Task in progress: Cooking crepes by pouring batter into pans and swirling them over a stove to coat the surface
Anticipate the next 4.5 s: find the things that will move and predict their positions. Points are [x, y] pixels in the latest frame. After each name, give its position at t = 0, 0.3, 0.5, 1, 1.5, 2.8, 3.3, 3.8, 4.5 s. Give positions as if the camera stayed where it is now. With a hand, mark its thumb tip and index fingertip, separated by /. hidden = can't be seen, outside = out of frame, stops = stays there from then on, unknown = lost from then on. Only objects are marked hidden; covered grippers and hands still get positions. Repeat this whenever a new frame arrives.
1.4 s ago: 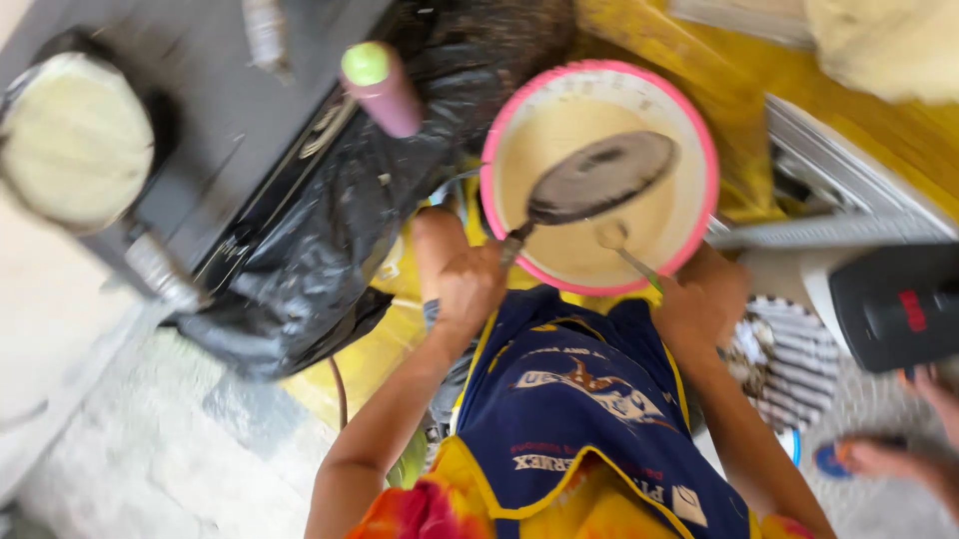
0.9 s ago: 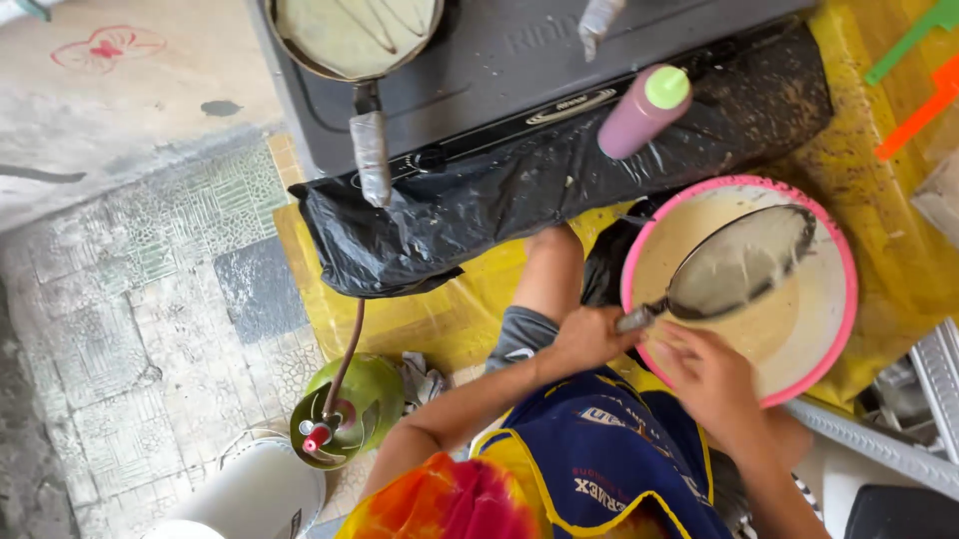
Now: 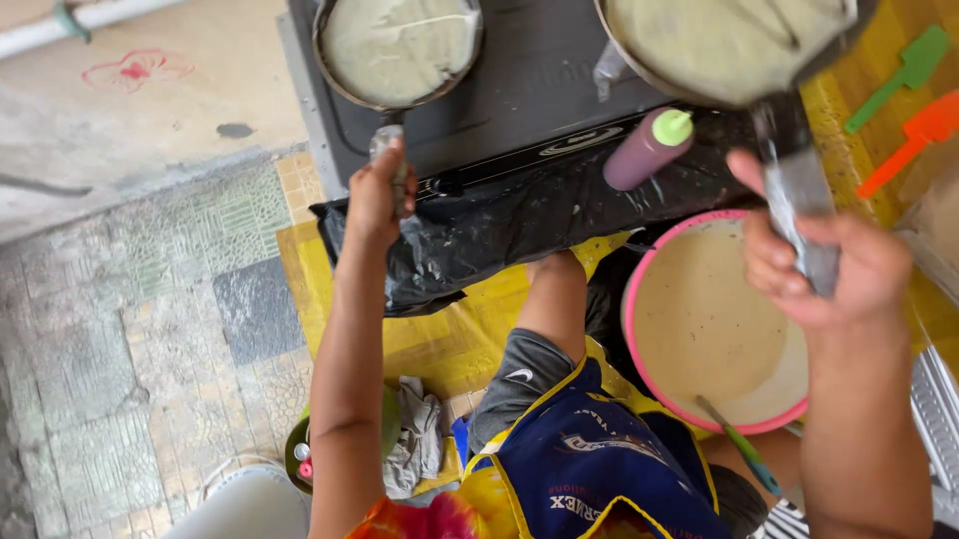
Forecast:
dark crepe pan with wrapped handle: [399, 45] [370, 21] [325, 56] stops
dark crepe pan with wrapped handle: [730, 36] [862, 223] outside outside [951, 186] [733, 353] [749, 359] [717, 321] [462, 155]
squeeze bottle with green cap: [647, 150] [647, 150] [647, 150] [647, 150] [647, 150] [813, 400] [826, 483] [798, 363] [656, 150]
left hand: [398, 142]/[408, 174] [355, 136]/[408, 146] [390, 227]/[428, 235] [536, 305]/[538, 334] [732, 374]/[733, 319] [648, 409]/[625, 414] [666, 417]/[642, 425] [647, 392]/[620, 399] [518, 340]/[502, 340]
right hand: [807, 224]/[733, 169] [881, 418]/[830, 354] [942, 466]/[916, 436] outside [916, 338]/[863, 344] [775, 416]/[809, 370] [803, 471]/[824, 431] [761, 369]/[794, 337] [616, 166]/[687, 134]

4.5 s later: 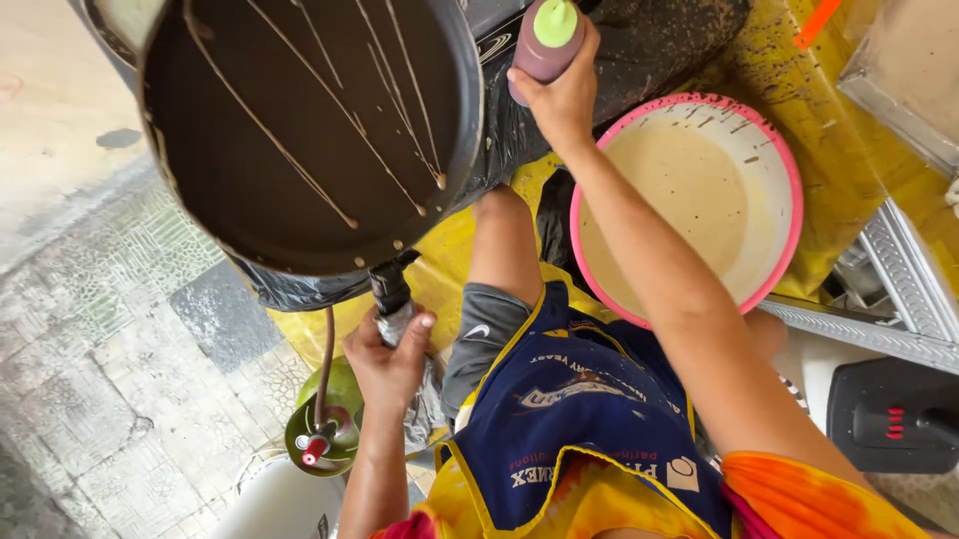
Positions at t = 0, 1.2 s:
dark crepe pan with wrapped handle: [310, 120] [674, 180]
left hand: [431, 314]/[419, 316] [583, 246]/[545, 249]
right hand: [509, 79]/[577, 17] [839, 356]/[844, 327]

